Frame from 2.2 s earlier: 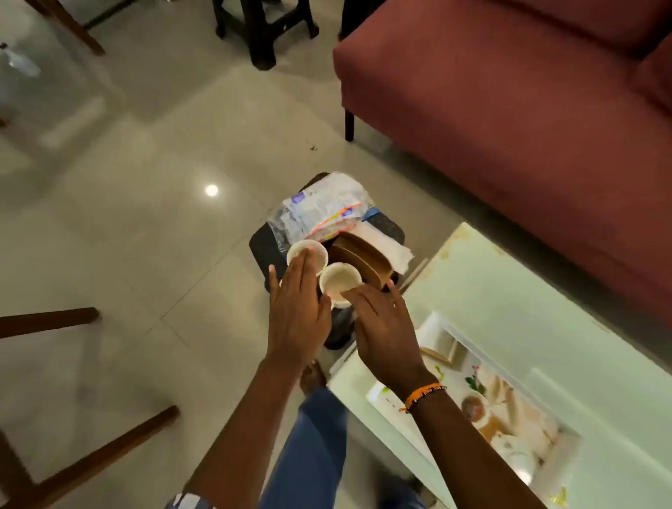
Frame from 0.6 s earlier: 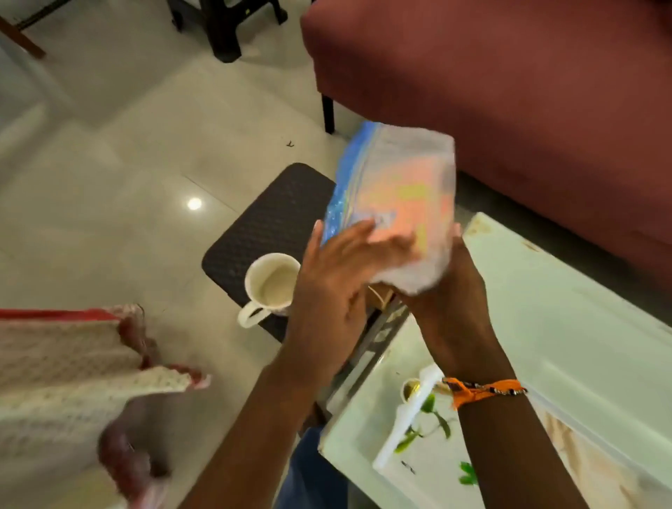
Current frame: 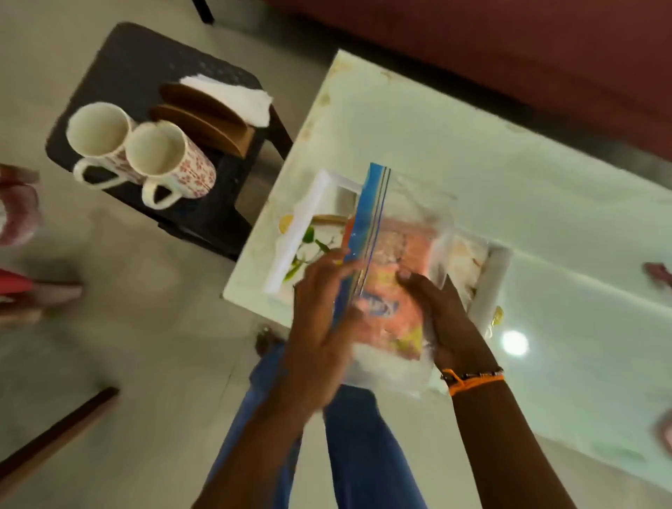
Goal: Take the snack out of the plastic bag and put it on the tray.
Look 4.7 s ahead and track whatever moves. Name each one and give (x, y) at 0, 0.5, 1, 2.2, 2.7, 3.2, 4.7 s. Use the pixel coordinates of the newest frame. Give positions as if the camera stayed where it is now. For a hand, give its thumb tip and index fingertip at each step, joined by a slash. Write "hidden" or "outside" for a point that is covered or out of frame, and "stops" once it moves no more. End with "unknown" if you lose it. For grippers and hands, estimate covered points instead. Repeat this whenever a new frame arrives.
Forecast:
clear zip bag with blue seal: (391, 278) (311, 340) (339, 349) (345, 356) (370, 392) (420, 372) (384, 373)
orange Kurkure snack packet: hidden hidden hidden hidden (418, 354) (531, 381) (494, 342)
left hand: (370, 300)/(374, 258) (316, 318)/(323, 298) (307, 323)/(327, 284) (302, 330)/(308, 285) (365, 339)/(380, 301) (427, 354)/(431, 299) (322, 335)/(330, 290)
right hand: (397, 273)/(391, 251) (324, 316)/(332, 287) (393, 346)/(388, 305) unknown

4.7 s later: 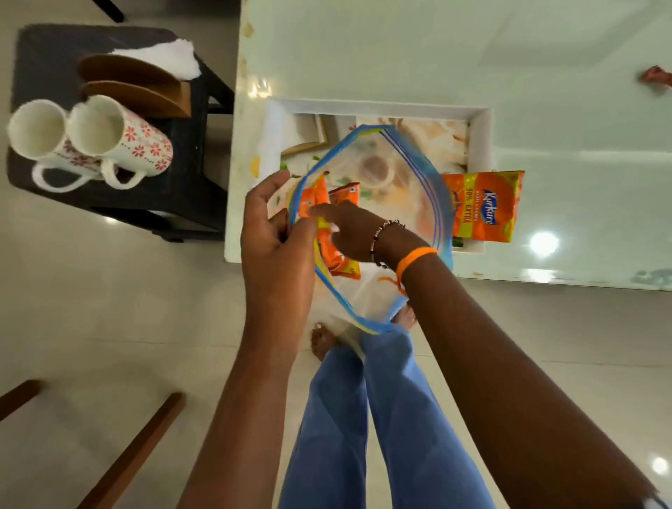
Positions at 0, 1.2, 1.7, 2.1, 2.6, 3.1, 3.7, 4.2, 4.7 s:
clear zip bag with blue seal: (373, 220) (373, 224) (416, 202) (422, 188) (422, 194) (402, 210) (274, 240) (254, 249) (259, 251)
orange Kurkure snack packet: hidden (452, 212) (551, 147) (519, 142) (486, 137) stops
left hand: (309, 221)/(298, 170) (408, 211)/(407, 162) (424, 191)/(418, 151) (402, 181)/(411, 139) (405, 191)/(415, 151) (391, 197)/(395, 150) (201, 246)/(179, 195) (233, 263)/(217, 217) (264, 262)/(250, 215)
right hand: (332, 234)/(308, 206) (484, 214)/(463, 166) (587, 140)/(586, 124) unknown

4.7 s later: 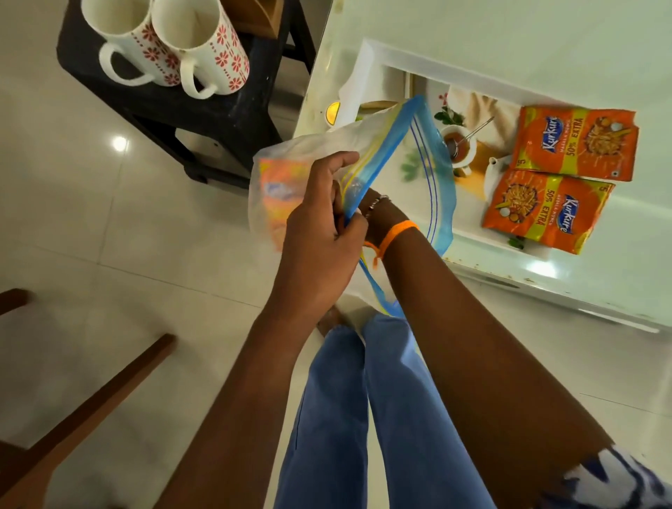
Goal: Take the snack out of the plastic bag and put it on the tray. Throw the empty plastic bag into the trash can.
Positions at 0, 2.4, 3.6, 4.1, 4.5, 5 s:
clear zip bag with blue seal: (355, 194) (340, 191) (426, 169) (438, 177) (483, 233) (566, 249)
left hand: (358, 207)/(357, 150) (350, 217)/(339, 156) (403, 193)/(396, 142) (424, 158)/(368, 132) (393, 194)/(396, 207) (448, 190)/(457, 164)
right hand: (363, 155)/(334, 188) (329, 205)/(333, 211) (493, 254)/(492, 230) (439, 228)/(431, 232) (531, 205)/(504, 204) (578, 265)/(600, 230)

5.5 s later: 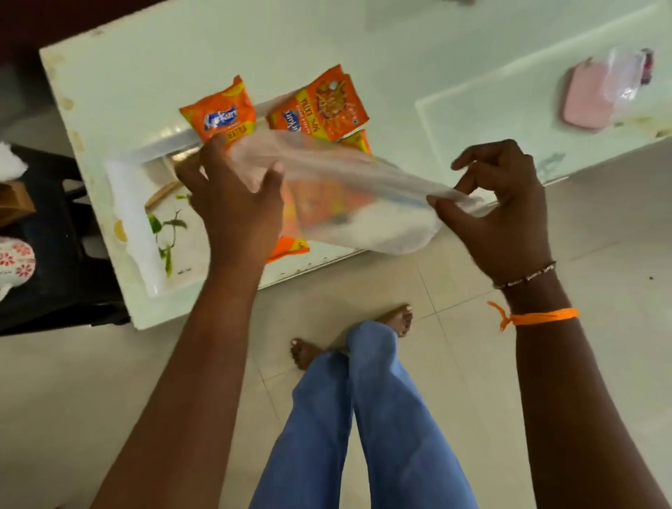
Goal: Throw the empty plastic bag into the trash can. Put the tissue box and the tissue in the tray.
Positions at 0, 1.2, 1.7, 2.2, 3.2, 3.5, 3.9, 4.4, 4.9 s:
clear zip bag with blue seal: (352, 194) outside outside outside outside outside hidden hidden hidden
left hand: (285, 162)/(238, 136) (667, 16)/(663, 50) outside outside outside (478, 122)/(497, 94) (240, 241)/(236, 221) (22, 310)/(9, 293) outside
right hand: (431, 199)/(447, 198) outside outside outside outside (522, 93)/(517, 84) (267, 215)/(245, 220) (34, 273)/outside outside

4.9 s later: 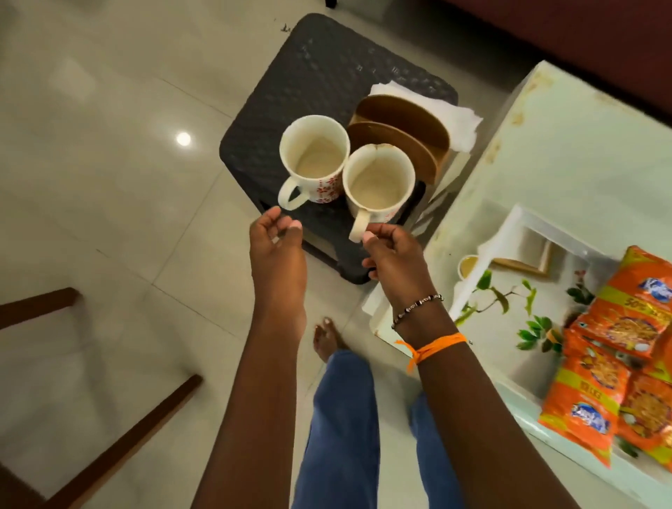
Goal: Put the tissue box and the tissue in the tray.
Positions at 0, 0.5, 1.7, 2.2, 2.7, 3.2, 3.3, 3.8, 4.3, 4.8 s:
white mug with red flowers: (315, 157) (318, 156) (516, 332) (503, 332) stops
chipped white mug with red flowers: (378, 182) (383, 184) (575, 368) (585, 369) stops
wooden tissue holder: (401, 134) (401, 134) (401, 134) (401, 134) (397, 133) (412, 159) (438, 179) (554, 287) (556, 299) (568, 299)
left hand: (294, 219)/(284, 205) (306, 197)/(308, 198) (490, 370)/(486, 356) (464, 340)/(472, 330) (376, 213)/(383, 201) (379, 194)/(362, 165) (395, 202)/(383, 168) (524, 276)/(529, 268) (510, 277)/(514, 275) (424, 206)/(437, 200)
right hand: (363, 233)/(359, 227) (356, 217)/(351, 224) (535, 393)/(525, 400) (561, 389)/(563, 402) (428, 158)/(449, 111) (438, 176)/(455, 137) (470, 204)/(489, 167) (582, 317)/(595, 283) (573, 326)/(584, 292) (478, 206)/(476, 193)

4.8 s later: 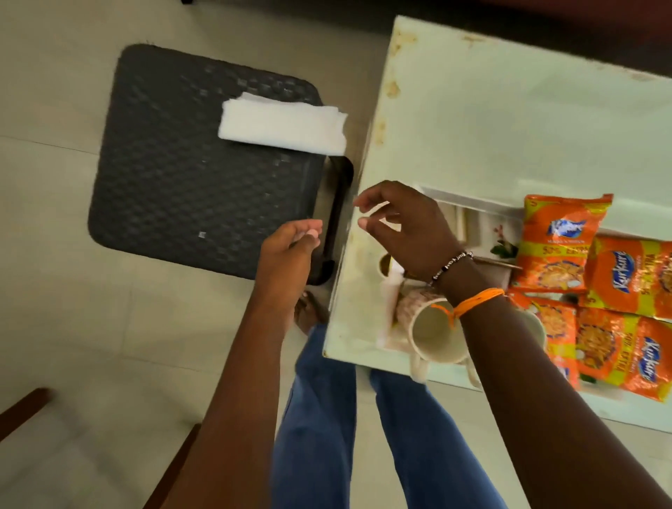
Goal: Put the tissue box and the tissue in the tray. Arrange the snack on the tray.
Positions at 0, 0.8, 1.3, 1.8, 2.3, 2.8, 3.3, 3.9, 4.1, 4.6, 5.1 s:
folded white tissues: (284, 125) (312, 153) (449, 215) (484, 269) (468, 274) (506, 279) stops
orange Kurkure snack packet: (630, 277) (630, 277) (630, 277) (630, 277) (630, 277) (630, 277) (630, 277) (630, 277) (630, 277) (632, 272) (657, 281)
orange Kurkure snack packet: (560, 242) (560, 242) (560, 242) (560, 242) (560, 242) (560, 242) (562, 243) (578, 242) (578, 241) (583, 238) (580, 243)
left hand: (314, 230)/(325, 219) (272, 154)/(274, 149) (395, 228)/(389, 197) (439, 272)/(452, 253) (418, 277)/(424, 251) (545, 242)/(549, 237) (558, 239)/(529, 212) (573, 229)/(559, 216) (574, 218)/(557, 192) (578, 289)/(606, 265) (611, 346)/(625, 311)
right hand: (361, 218)/(356, 204) (358, 150)/(356, 143) (505, 207)/(499, 194) (555, 279)/(556, 261) (537, 285)/(531, 268) (609, 265)/(604, 246) (573, 267)/(596, 238) (593, 249)/(593, 244) (642, 259)/(649, 249) outside outside

